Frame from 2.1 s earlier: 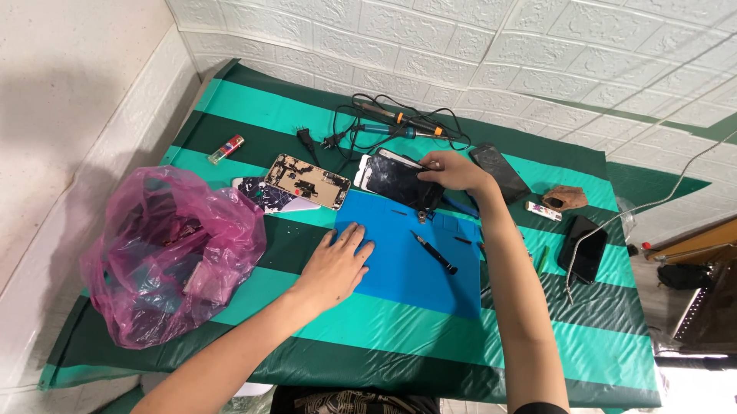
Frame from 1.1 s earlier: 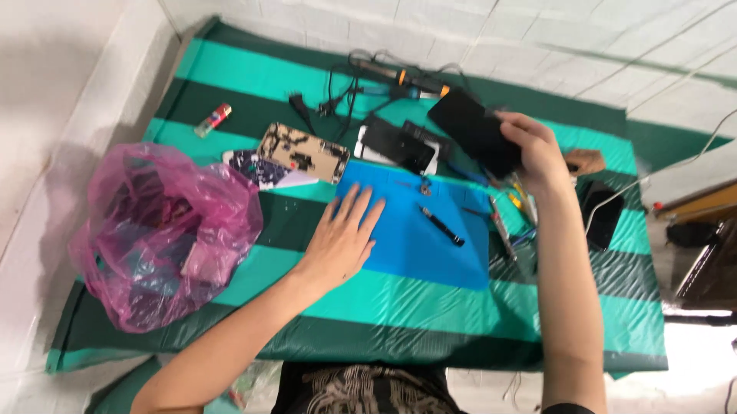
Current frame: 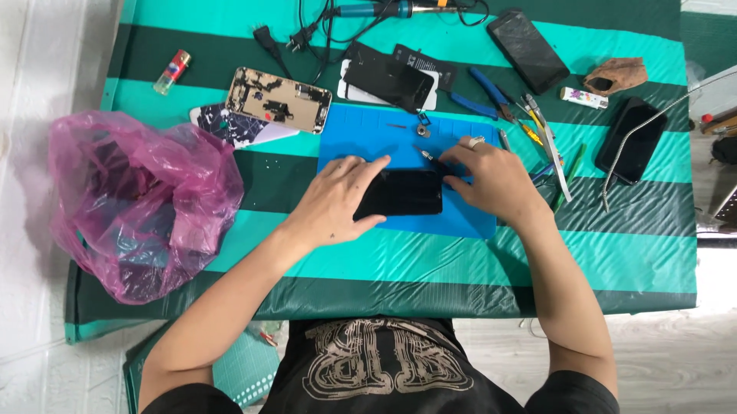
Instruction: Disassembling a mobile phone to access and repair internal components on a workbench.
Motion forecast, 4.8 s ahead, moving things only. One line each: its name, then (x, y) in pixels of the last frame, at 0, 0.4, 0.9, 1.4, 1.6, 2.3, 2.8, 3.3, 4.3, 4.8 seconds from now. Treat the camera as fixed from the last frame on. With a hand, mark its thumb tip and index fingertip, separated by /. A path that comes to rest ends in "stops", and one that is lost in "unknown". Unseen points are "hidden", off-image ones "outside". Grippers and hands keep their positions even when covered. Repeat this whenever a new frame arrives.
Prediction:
black phone body with silver inner plate: (394, 193) (396, 187) (400, 182) (404, 181) (402, 183) (402, 184) (400, 182) (396, 185) (388, 192) (388, 192)
black phone screen panel: (395, 192) (397, 186) (401, 181) (404, 179) (402, 182) (403, 182) (400, 181) (396, 183) (390, 178) (378, 161)
black precision screwdriver: (443, 169) (450, 166) (453, 165) stops
left hand: (381, 219)/(387, 161) (383, 213)/(389, 156) (384, 207)/(389, 154) (386, 207)/(390, 157) (385, 207)/(388, 159) (385, 206)/(388, 161) (385, 206)/(388, 158) (384, 210)/(387, 157) (376, 187)/(378, 168) (361, 161)/(373, 159)
right hand: (450, 179)/(447, 162) (458, 176)/(449, 150) (454, 176)/(444, 148) (455, 180)/(433, 141) (456, 183)/(433, 138) (449, 172)/(433, 136) (456, 175)/(437, 135) stops

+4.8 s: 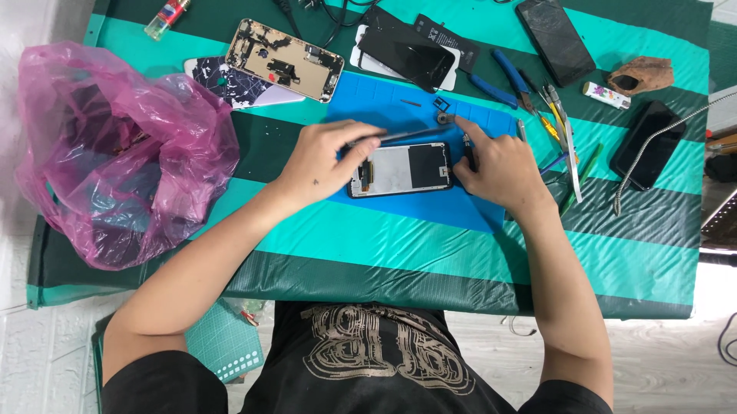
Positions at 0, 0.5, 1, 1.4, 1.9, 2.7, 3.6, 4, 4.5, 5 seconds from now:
black phone screen panel: (391, 136) (380, 113) (383, 115) (378, 110) (370, 113) (380, 118) (391, 82) (405, 60) stops
left hand: (373, 134)/(385, 134) (346, 128)/(358, 106) (340, 138)/(359, 110) (350, 123)/(350, 99) (325, 108)/(337, 89) (338, 135)/(353, 105) (343, 101)/(336, 62) (350, 111)/(339, 61) (372, 138)/(391, 113) (392, 212)/(399, 150)

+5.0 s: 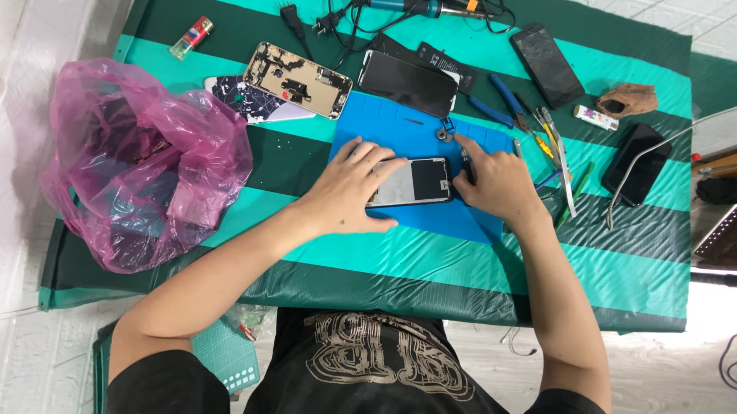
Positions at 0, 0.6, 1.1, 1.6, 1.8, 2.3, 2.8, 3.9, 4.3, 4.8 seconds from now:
black phone body with silver inner plate: (403, 183) (407, 185) (414, 164) (395, 148) (391, 158) (386, 152) (373, 147) (372, 144) (380, 149) (377, 149)
green plastic pry stick: (577, 193) (577, 193) (577, 193) (577, 193) (577, 193) (577, 193) hidden (564, 209) (598, 141) (463, 191)
left hand: (395, 222)/(403, 163) (392, 210)/(410, 161) (398, 196)/(388, 142) (383, 166)/(396, 139) (389, 179)/(397, 144) (388, 173)/(394, 137) (377, 156)/(382, 139) (379, 153)/(381, 139) (384, 158)/(379, 147) (392, 170)/(381, 145)
right hand: (469, 174)/(456, 137) (470, 174)/(456, 136) (468, 177)/(455, 141) (468, 172)/(453, 137) (468, 172)/(454, 136) (469, 172)/(454, 136) (524, 143)/(528, 109) (579, 185)/(582, 175) (586, 147)/(590, 139) (457, 190)/(464, 179)

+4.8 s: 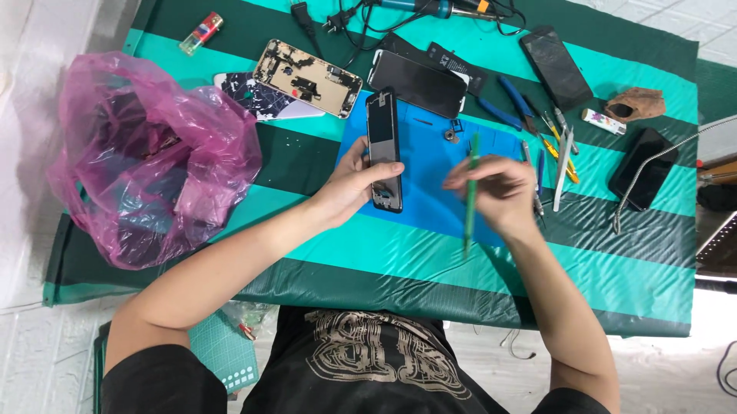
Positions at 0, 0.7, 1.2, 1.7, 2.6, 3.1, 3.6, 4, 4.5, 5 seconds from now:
black phone body with silver inner plate: (385, 149) (387, 157) (377, 164) (374, 169) (384, 194) (384, 192) (387, 190) (386, 191) (385, 195) (384, 180)
green plastic pry stick: (471, 193) (483, 186) (491, 190) (485, 201) (474, 237) (475, 238) (493, 215) (490, 220) (489, 227) (490, 207)
left hand: (400, 171)/(389, 145) (405, 183)/(391, 136) (406, 178)/(403, 155) (405, 183)/(399, 163) (416, 193)/(427, 184) (413, 187)/(423, 184) (414, 185)/(422, 180) (415, 186)/(425, 181) (412, 187)/(425, 181) (411, 183)/(411, 172)
right hand: (464, 191)/(472, 180) (441, 182)/(449, 171) (447, 176)/(452, 173) (432, 186)/(445, 182) (429, 204)/(436, 206) (431, 198)/(434, 204) (434, 186)/(443, 190) (426, 192)/(437, 193) (427, 188)/(433, 201) (433, 174)/(441, 185)

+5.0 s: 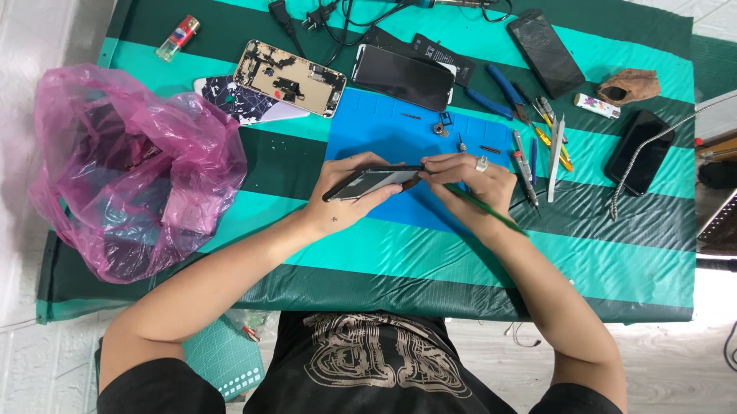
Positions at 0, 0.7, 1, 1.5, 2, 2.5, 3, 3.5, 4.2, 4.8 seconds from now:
black phone body with silver inner plate: (372, 182) (375, 180) (369, 162) (391, 157) (389, 171) (398, 171) (403, 173) (410, 177) stops
green plastic pry stick: (479, 205) (471, 185) (500, 184) (482, 198) (480, 210) (479, 216) (478, 224) (472, 238) (484, 227) (469, 249)
left hand: (400, 183)/(399, 171) (399, 182)/(397, 175) (389, 171)/(388, 168) (342, 147)/(397, 136) (368, 173)/(406, 162) (367, 172)/(404, 166) (370, 176)/(408, 166) (375, 190)/(415, 172) (379, 202)/(417, 176) (385, 205)/(416, 176)
right hand: (422, 173)/(430, 183) (421, 174)/(432, 180) (438, 160)/(444, 168) (439, 162)/(436, 174) (433, 174)/(431, 187) (438, 174)/(431, 191) (437, 176)/(427, 194) (428, 189)/(418, 204) (432, 194)/(424, 204) (424, 217)/(412, 213)

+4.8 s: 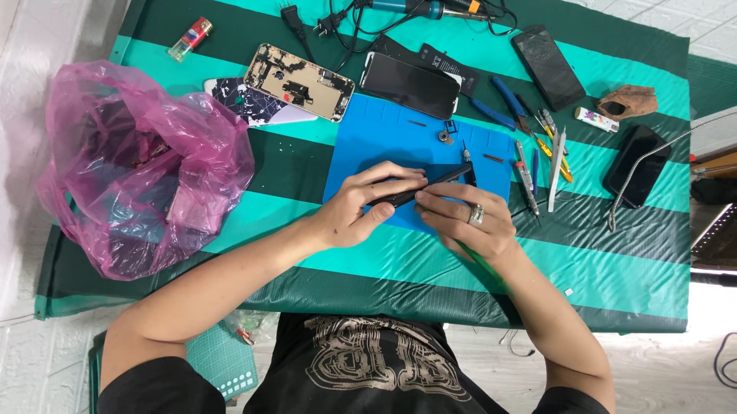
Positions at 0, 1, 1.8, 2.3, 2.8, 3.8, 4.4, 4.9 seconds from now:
black phone body with silver inner plate: (419, 189) (423, 188) (396, 187) (390, 190) (394, 193) (396, 188) stops
green plastic pry stick: (474, 255) (470, 263) (504, 244) (489, 246) (493, 245) (487, 240) (484, 237) (483, 229)
left hand: (393, 209)/(424, 182) (398, 207)/(429, 178) (404, 188)/(409, 177) (407, 208)/(421, 208) (383, 188)/(411, 199) (390, 185)/(414, 189) (388, 183)/(417, 188) (388, 190)/(419, 190)
right hand: (432, 222)/(419, 218) (421, 215)/(412, 222) (438, 204)/(446, 219) (427, 206)/(438, 219) (443, 199)/(456, 213) (435, 200)/(448, 212) (426, 198)/(440, 208) (421, 194)/(432, 205)

